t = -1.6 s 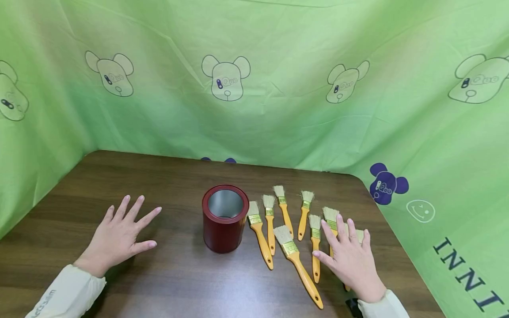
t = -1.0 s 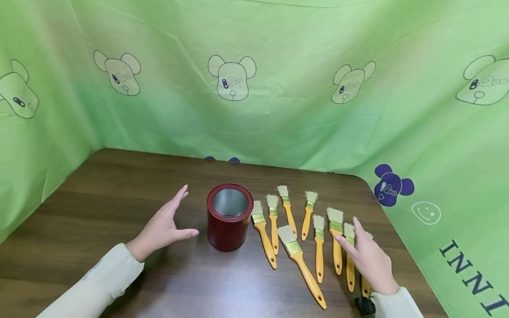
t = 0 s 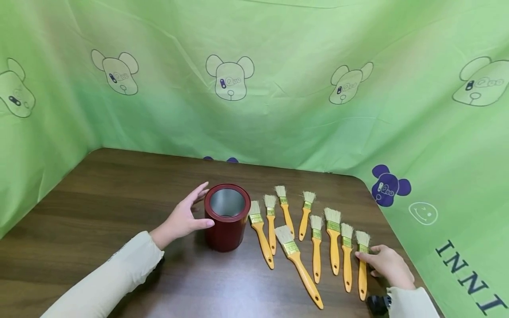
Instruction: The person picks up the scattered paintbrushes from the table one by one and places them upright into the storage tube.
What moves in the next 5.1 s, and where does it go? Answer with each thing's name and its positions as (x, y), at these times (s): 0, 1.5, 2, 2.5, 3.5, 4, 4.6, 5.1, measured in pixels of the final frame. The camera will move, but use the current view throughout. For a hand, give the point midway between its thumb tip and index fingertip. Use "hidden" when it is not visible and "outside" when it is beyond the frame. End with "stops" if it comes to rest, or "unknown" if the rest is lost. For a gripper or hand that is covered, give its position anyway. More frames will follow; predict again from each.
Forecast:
yellow-handled paintbrush: hidden (359, 251) (353, 230) (341, 207) (293, 172) (269, 163) (244, 173) (236, 184)

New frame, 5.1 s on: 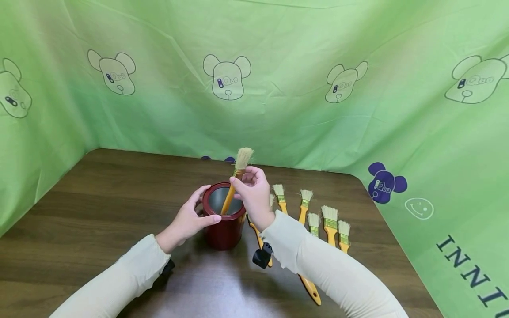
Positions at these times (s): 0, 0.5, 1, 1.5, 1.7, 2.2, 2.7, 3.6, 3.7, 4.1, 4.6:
yellow-handled paintbrush: (235, 183) (229, 201) stops
yellow-handled paintbrush: (344, 242) (344, 242) (344, 242) (344, 242) (344, 242) (344, 242) (345, 252) (343, 231) (342, 227) (340, 203) (312, 179)
right hand: (250, 173) (269, 172) (315, 188) (350, 220) (356, 231) (360, 237) (357, 244) (354, 222) (353, 217) (360, 196) (334, 176)

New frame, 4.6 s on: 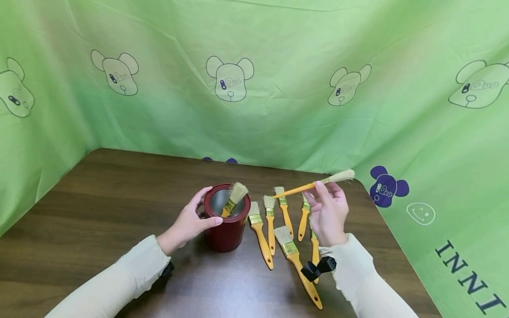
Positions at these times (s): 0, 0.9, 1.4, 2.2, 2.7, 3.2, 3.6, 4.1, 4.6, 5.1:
yellow-handled paintbrush: (313, 185) (254, 186) (248, 190) (233, 205) stops
wider yellow-handled paintbrush: (334, 241) (334, 241) (334, 241) (334, 241) (334, 241) (334, 241) (335, 242) (331, 239) (330, 237) (329, 231)
right hand: (335, 180) (275, 176) (264, 185) (294, 189) (329, 212) (351, 221) (347, 228) (343, 231) (341, 228) (339, 223)

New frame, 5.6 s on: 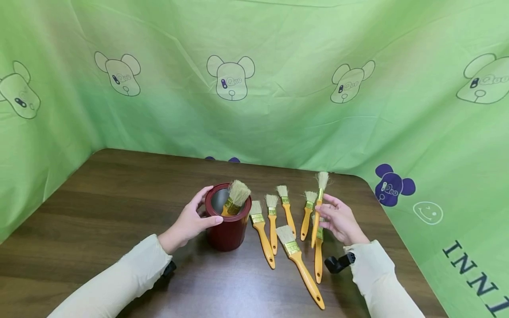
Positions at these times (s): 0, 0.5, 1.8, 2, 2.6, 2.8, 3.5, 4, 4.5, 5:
wider yellow-handled paintbrush: (319, 208) (323, 192) (253, 182) (250, 183) (232, 202) stops
right hand: (333, 201) (339, 187) (270, 177) (267, 180) (266, 182) (283, 179) (335, 228) (334, 237) (331, 242) (332, 236)

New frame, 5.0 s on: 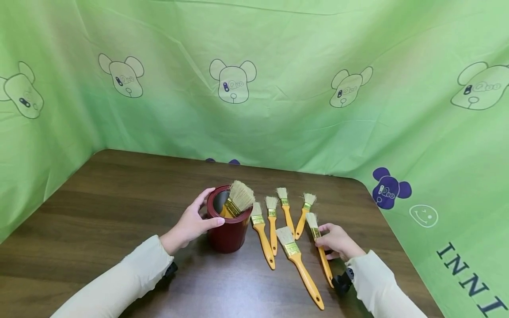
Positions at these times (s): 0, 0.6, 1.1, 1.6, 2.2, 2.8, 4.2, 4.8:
yellow-handled paintbrush: (321, 248) (298, 213) (275, 186) (249, 174) (239, 180) (237, 185) (221, 206) (221, 206)
right hand: (331, 237) (313, 207) (293, 182) (268, 168) (255, 173) (256, 174) (327, 209) (323, 216)

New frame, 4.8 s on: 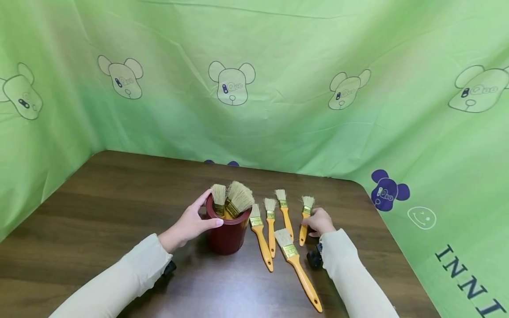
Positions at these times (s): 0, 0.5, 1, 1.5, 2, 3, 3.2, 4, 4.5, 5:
yellow-handled paintbrush: (305, 220) (319, 228) (320, 229) (317, 232) (309, 216) (282, 179) (273, 177) (248, 187) (246, 187) (222, 204)
right hand: (322, 218) (335, 229) (326, 227) (324, 226) (318, 206) (298, 170) (290, 170) (264, 180) stops

